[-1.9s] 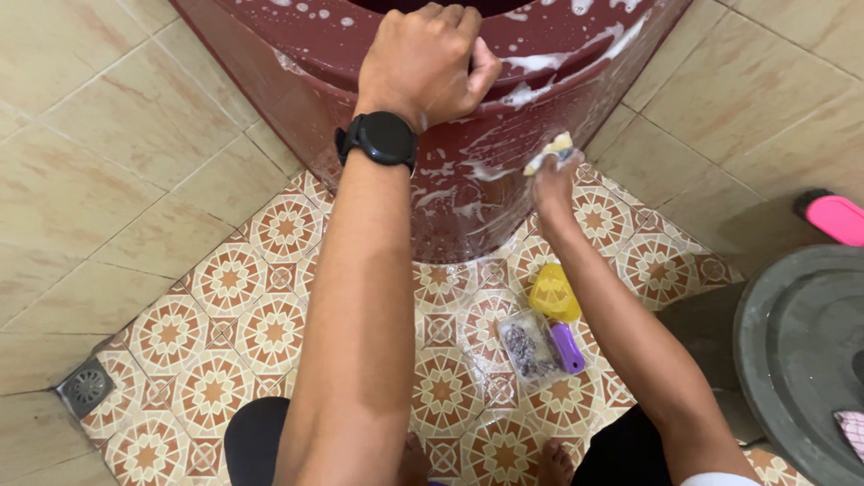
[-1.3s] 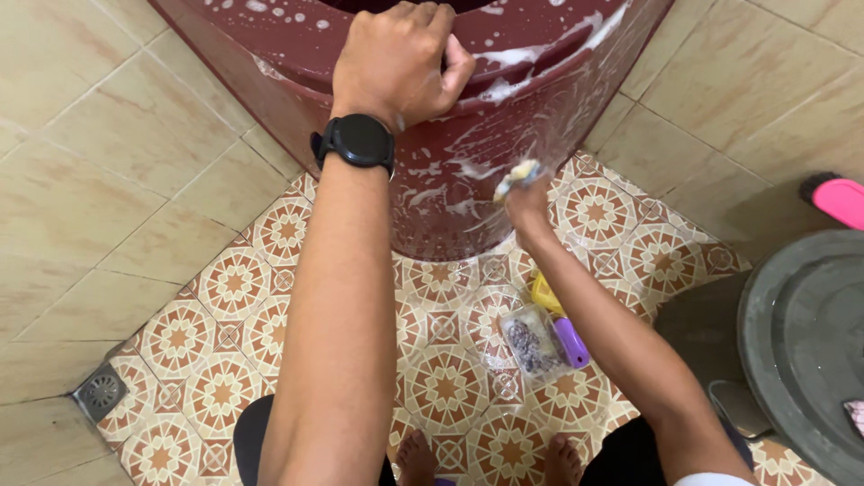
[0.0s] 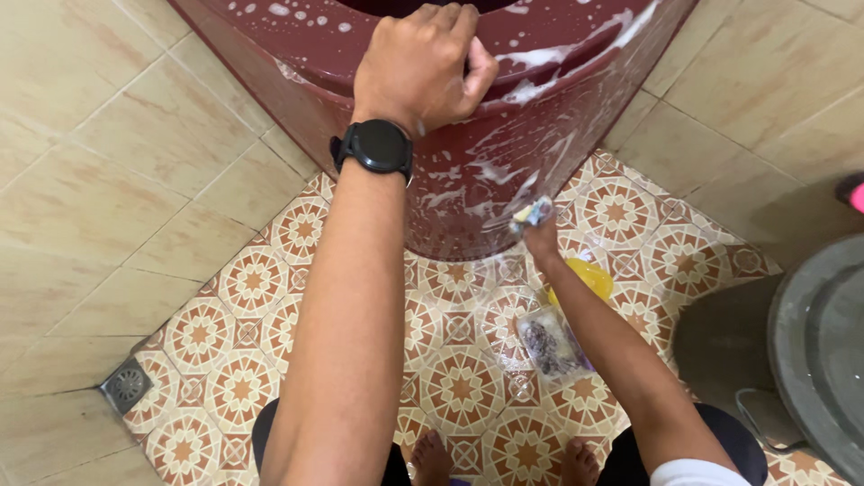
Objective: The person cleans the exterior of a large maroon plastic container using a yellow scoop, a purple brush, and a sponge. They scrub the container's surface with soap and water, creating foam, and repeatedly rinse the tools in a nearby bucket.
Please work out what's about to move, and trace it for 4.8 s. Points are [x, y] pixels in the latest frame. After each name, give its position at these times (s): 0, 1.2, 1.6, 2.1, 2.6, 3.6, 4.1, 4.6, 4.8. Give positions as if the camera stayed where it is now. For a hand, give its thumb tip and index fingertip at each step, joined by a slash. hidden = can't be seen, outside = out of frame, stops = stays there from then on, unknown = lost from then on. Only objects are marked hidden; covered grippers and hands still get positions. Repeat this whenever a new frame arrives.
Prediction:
yellow and blue sponge: [533, 213] [546, 348] [546, 364] stops
left hand: [475, 44]/[460, 33] [440, 40]/[435, 35] [428, 42]/[450, 26] [417, 51]/[457, 21] [403, 55]/[441, 22] [432, 46]/[452, 26] [610, 209]/[641, 186] [764, 338]/[801, 315] [768, 346]/[800, 312]
right hand: [512, 221]/[528, 202] [546, 351]/[548, 337] [570, 285]/[569, 284] [553, 298]/[558, 300] [556, 300]/[560, 299] [687, 241]/[682, 219] outside [858, 400]/outside [812, 394]/[845, 362]

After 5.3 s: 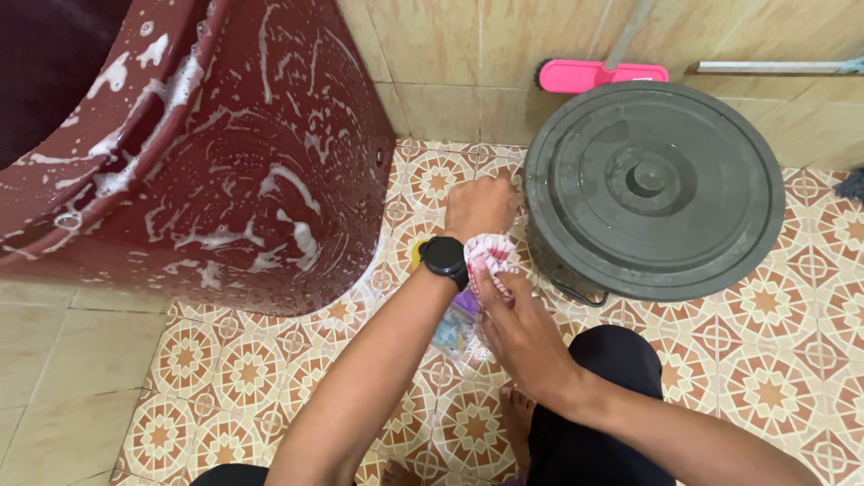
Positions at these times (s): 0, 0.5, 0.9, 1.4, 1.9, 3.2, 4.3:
yellow and blue sponge: [450, 332] [450, 332] [450, 332] [450, 332] hidden [453, 311] [229, 175]
pink and white checkered cloth: [490, 266] [729, 161] [627, 150] stops
left hand: [508, 196]/[498, 200] [502, 182]/[510, 158] [384, 203]/[386, 170] [110, 198]/[51, 178] [379, 390]/[382, 377] [84, 197]/[75, 186] [86, 196]/[53, 171]
right hand: [484, 318]/[478, 265] [679, 184]/[675, 160] [529, 242]/[515, 221] [492, 265]/[479, 255] [501, 265]/[487, 253] [466, 311]/[458, 308] [288, 179]/[288, 141]

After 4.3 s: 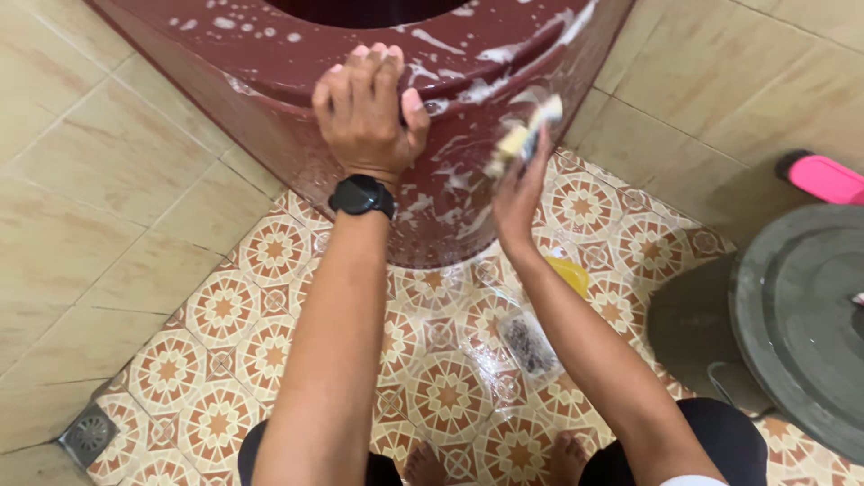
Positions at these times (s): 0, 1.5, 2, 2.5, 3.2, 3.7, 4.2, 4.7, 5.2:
yellow and blue sponge: [527, 135] [522, 142] [510, 157] [456, 196] [483, 216] [515, 194] [547, 146] [584, 65] [595, 35]
left hand: [407, 86]/[392, 48] [408, 94]/[393, 56] [409, 95]/[392, 55] [409, 100]/[392, 60] stops
right hand: [514, 156]/[539, 123] [508, 171]/[530, 141] [496, 182]/[514, 157] [451, 218]/[464, 200] [489, 209]/[497, 199] [506, 205]/[520, 184] [529, 165]/[546, 138] [559, 110]/[570, 79] [590, 77]/[611, 27]

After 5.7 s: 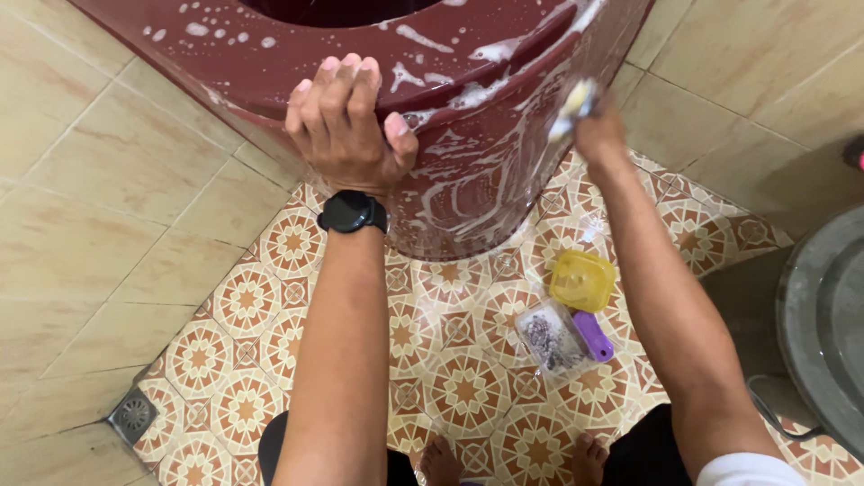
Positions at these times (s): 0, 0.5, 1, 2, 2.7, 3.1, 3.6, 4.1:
yellow and blue sponge: [575, 108] [547, 155] [550, 156] [500, 226] [521, 220] [469, 250] [568, 117] [527, 37]
right hand: [570, 122]/[584, 95] [545, 159]/[560, 136] [534, 184]/[539, 151] [496, 218]/[503, 206] [502, 220]/[502, 204] [460, 249]/[456, 247] [565, 118]/[573, 116] [537, 33]/outside

